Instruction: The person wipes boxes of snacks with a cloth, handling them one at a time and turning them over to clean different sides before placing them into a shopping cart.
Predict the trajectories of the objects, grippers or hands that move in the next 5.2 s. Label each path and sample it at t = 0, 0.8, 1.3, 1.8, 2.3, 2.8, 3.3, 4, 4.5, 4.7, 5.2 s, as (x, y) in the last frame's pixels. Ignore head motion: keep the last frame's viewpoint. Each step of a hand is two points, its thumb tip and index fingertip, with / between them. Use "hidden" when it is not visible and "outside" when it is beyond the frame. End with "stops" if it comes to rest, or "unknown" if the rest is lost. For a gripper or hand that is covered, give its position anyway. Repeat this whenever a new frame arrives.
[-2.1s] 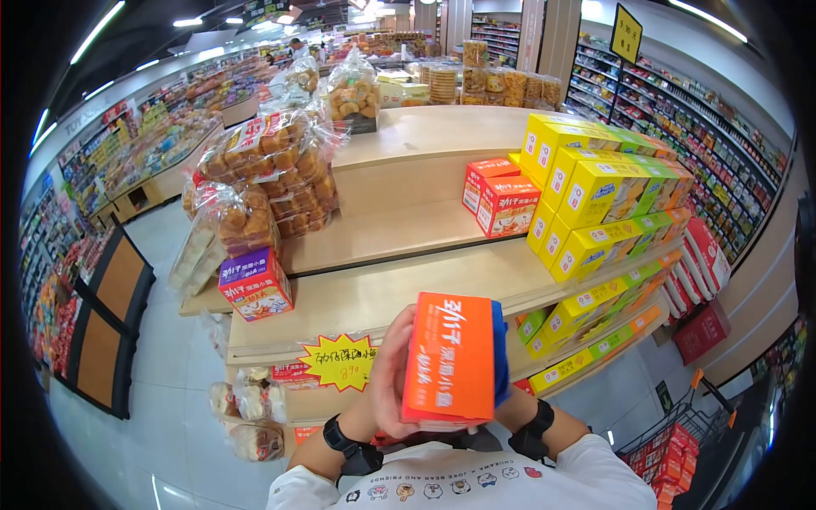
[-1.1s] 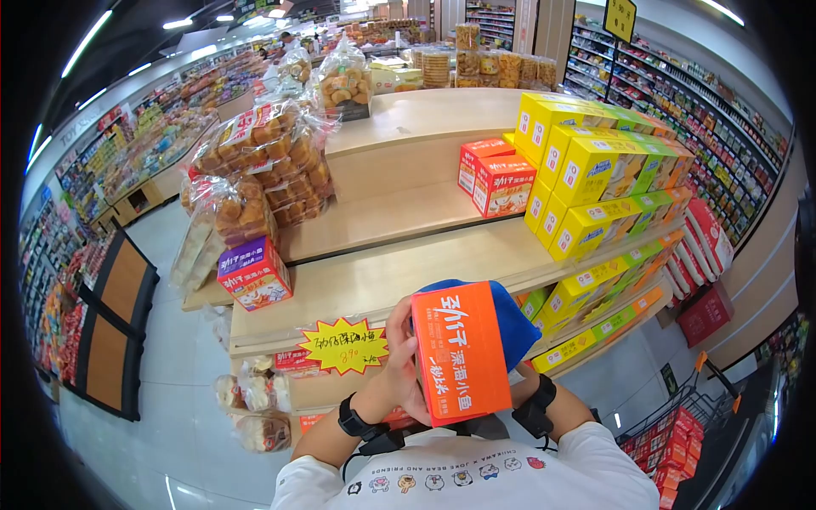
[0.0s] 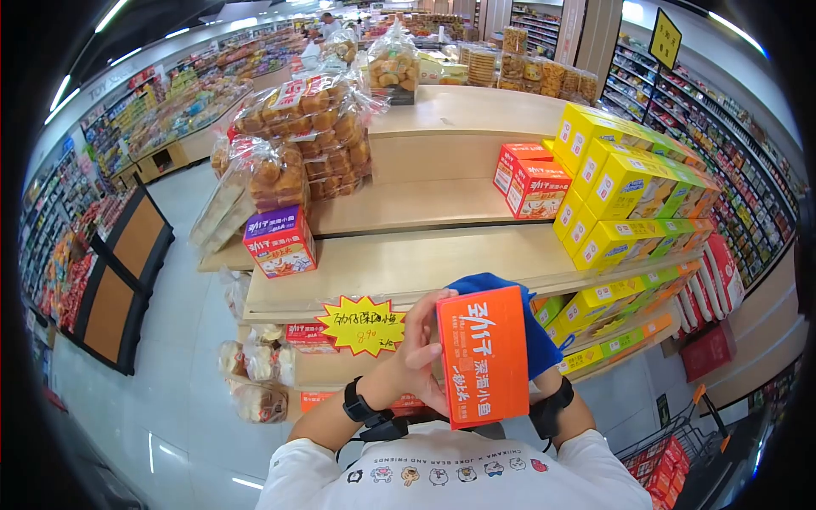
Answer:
orange snack box: (483, 356) (496, 363) (481, 354) (502, 358) (522, 316) (629, 365) (676, 468) hidden outside outside outside
blue cloth: (533, 331) (561, 330) (554, 352) (557, 360) (555, 383) (649, 412) (675, 494) hidden outside outside outside
left hand: (462, 412)/(438, 338) (454, 416)/(483, 319) (440, 384)/(458, 300) (483, 397)/(466, 293) (526, 387)/(495, 287) (629, 406)/(634, 335) (661, 493)/(700, 448) unknown
right hand: (490, 327)/(483, 297) (555, 325)/(522, 294) (527, 358)/(507, 314) (490, 379)/(487, 325) (540, 372)/(538, 337) (620, 410)/(641, 379) (691, 481)/(687, 464) unknown

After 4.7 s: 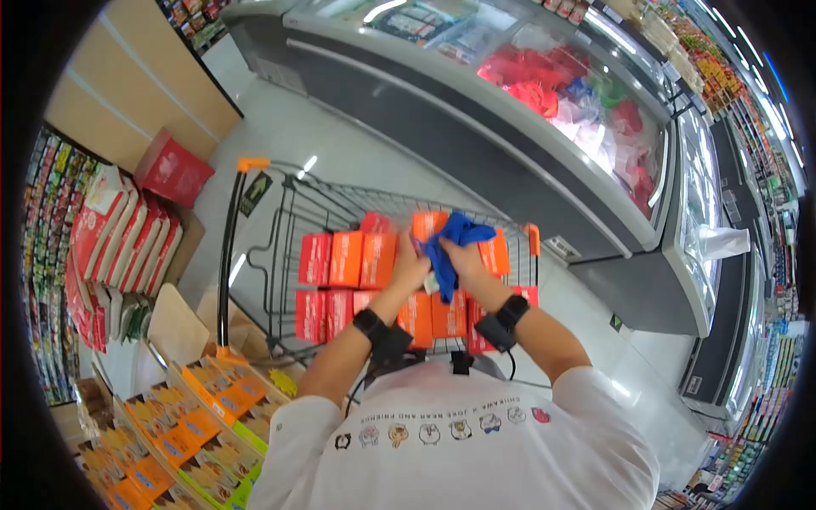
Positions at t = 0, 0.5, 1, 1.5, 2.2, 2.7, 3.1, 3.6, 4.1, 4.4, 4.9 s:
orange snack box: (430, 229) (411, 250) (411, 261) (411, 261) hidden hidden hidden hidden hidden hidden hidden
blue cloth: (453, 245) (440, 264) (472, 291) (475, 407) outside outside outside outside outside outside outside
left hand: (430, 254)/(410, 228) (423, 277)/(412, 247) (445, 310)/(422, 281) (507, 416)/(474, 397) outside outside outside outside stops
right hand: (439, 241)/(442, 234) (429, 263)/(434, 258) (466, 287)/(464, 273) (489, 392)/(463, 404) outside outside outside outside outside outside outside

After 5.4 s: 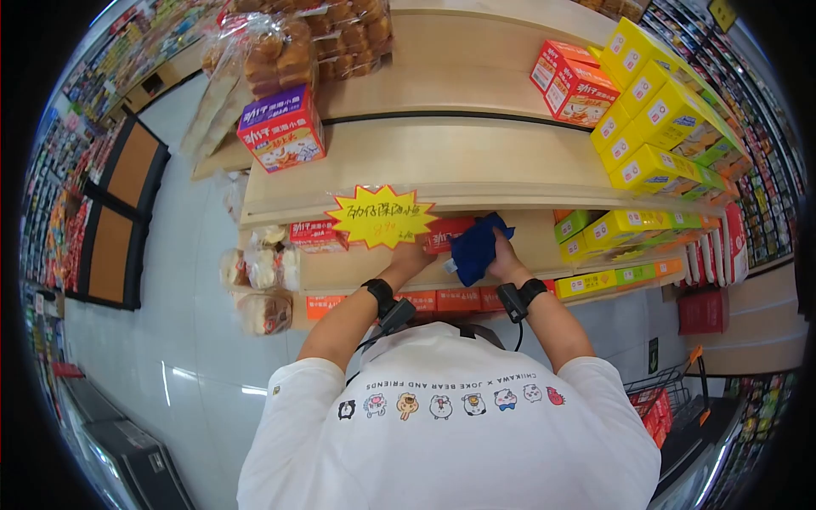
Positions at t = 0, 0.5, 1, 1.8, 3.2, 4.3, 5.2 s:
blue cloth: (477, 249) (523, 260) (588, 250) (568, 169) (498, 122) (503, 109) (510, 108)
red snack box: (447, 235) (502, 273) (560, 279) (502, 116) (457, 114) (478, 129) (479, 130)
left hand: (436, 258)/(426, 236) (486, 294)/(482, 254) (529, 316)/(533, 249) (469, 135)/(437, 87) (457, 146)/(446, 112) (463, 153)/(446, 112) (462, 152)/(446, 113)
right hand: (492, 225)/(476, 226) (532, 241)/(516, 242) (597, 237)/(581, 222) (606, 128)/(586, 117) (479, 157)/(476, 101) (507, 139)/(502, 96) (506, 134)/(510, 99)

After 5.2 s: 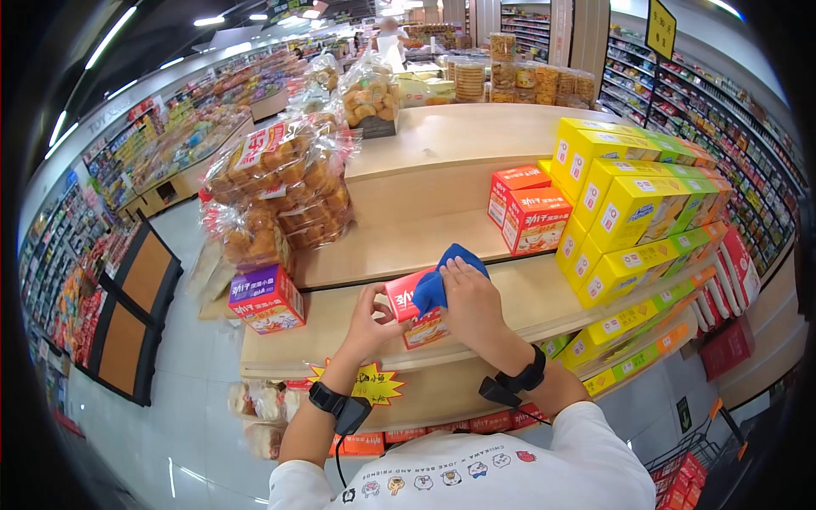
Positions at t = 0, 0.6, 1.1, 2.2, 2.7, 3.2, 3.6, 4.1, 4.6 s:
blue cloth: (446, 278) (440, 289) (433, 293) (436, 287) (458, 300) (498, 291) (515, 242) (447, 276) (443, 278)
red snack box: (418, 307) (406, 318) hidden (403, 314) (418, 296) (448, 289) (436, 293) hidden hidden
left hand: (409, 325)/(392, 289) (406, 322)/(393, 291) (408, 317)/(393, 288) (411, 324)/(394, 291) (429, 321)/(403, 267) (432, 308)/(407, 263) (423, 308)/(403, 261) (423, 309)/(394, 259) (411, 302)/(391, 260)
right hand: (446, 303)/(445, 269) (417, 317)/(404, 281) (400, 332)/(389, 294) (424, 321)/(403, 276) (452, 319)/(435, 263) (496, 267)/(492, 253) (549, 212)/(539, 199) (474, 226)/(475, 219) (468, 238)/(457, 225)

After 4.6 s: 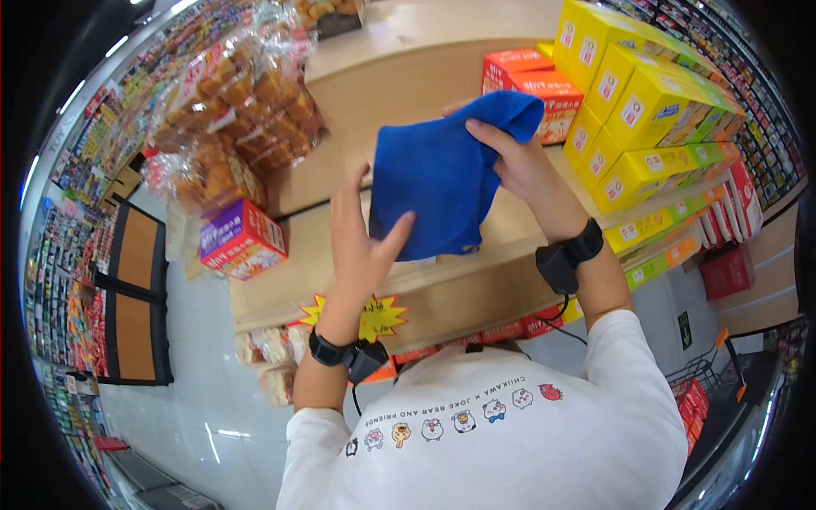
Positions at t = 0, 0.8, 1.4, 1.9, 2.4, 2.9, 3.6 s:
blue cloth: (440, 181) (421, 239) (455, 218) (418, 221) (462, 192) (431, 205) (429, 197)
red snack box: hidden hidden (425, 223) (424, 206) (422, 190) (430, 168) (419, 181)
left hand: (401, 216)/(368, 166) (418, 230)/(383, 169) (426, 245)/(404, 178) (428, 232)/(400, 193) (431, 227)/(400, 180) (435, 233)/(388, 176) (437, 227)/(398, 181)
right hand: (467, 126)/(450, 110) (437, 228)/(407, 203) (468, 166)/(459, 149) (435, 220)/(420, 183) (491, 189)/(458, 168) (451, 207)/(425, 180) (453, 197)/(426, 172)

